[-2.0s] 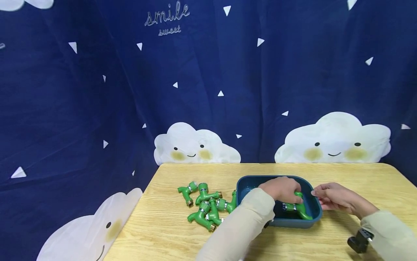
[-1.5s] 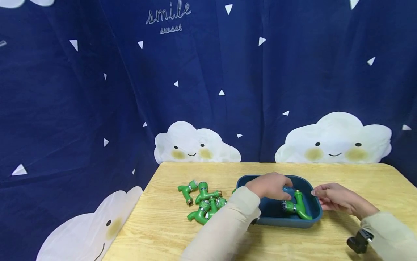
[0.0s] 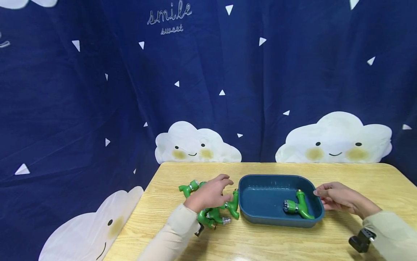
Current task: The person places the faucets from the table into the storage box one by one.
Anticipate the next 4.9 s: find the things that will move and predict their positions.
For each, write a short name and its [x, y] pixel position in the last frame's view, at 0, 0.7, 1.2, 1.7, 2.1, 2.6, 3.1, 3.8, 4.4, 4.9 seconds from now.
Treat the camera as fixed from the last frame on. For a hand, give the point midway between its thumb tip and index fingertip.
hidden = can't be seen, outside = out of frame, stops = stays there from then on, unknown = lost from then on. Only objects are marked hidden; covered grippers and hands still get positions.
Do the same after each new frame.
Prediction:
left hand: [235, 190] [236, 197] [236, 198] [238, 202] [241, 204] [241, 205] [242, 205] [242, 206] [243, 206] [239, 201]

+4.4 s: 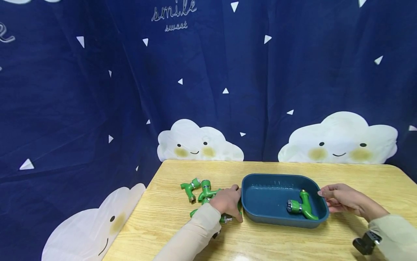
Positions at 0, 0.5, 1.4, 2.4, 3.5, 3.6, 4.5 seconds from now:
green plastic faucet: [238, 206] [235, 201] [233, 191] [234, 187] [251, 190] [253, 191] [263, 195]
left hand: [245, 205] [241, 200] [240, 188] [241, 185] [259, 187] [260, 187] [271, 192]

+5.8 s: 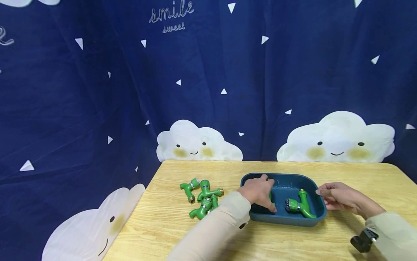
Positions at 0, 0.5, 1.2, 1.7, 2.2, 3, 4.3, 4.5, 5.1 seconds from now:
green plastic faucet: [269, 198] [271, 200] [270, 203] [269, 204] [270, 204] [275, 207] [277, 208] [278, 206] [279, 204]
left hand: [277, 195] [281, 198] [282, 198] [282, 199] [283, 201] [288, 202] [290, 202] [290, 198] [282, 185]

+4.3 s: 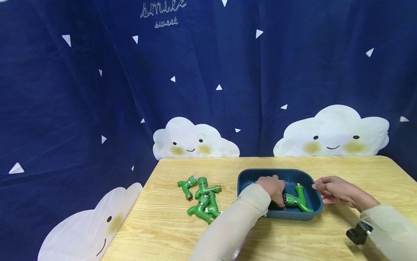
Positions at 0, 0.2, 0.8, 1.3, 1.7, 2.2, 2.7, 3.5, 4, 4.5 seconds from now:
left hand: [287, 197] [287, 193] [279, 181] [266, 180] [248, 184] [234, 190] [231, 194] [222, 201] [221, 207] [222, 208]

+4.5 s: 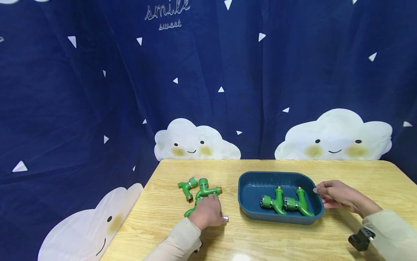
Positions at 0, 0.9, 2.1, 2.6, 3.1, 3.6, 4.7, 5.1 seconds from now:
left hand: [222, 210] [229, 214] [230, 214] [230, 214] [229, 212] [227, 205] [233, 191] [243, 188]

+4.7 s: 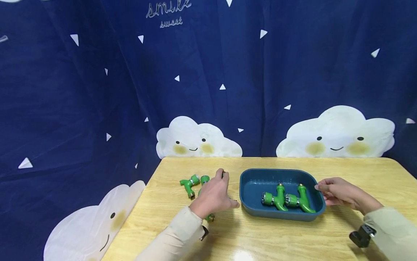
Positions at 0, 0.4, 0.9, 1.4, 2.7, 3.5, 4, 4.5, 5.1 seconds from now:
left hand: [234, 188] [244, 185] [254, 184] [263, 191] [265, 194] [265, 195] stops

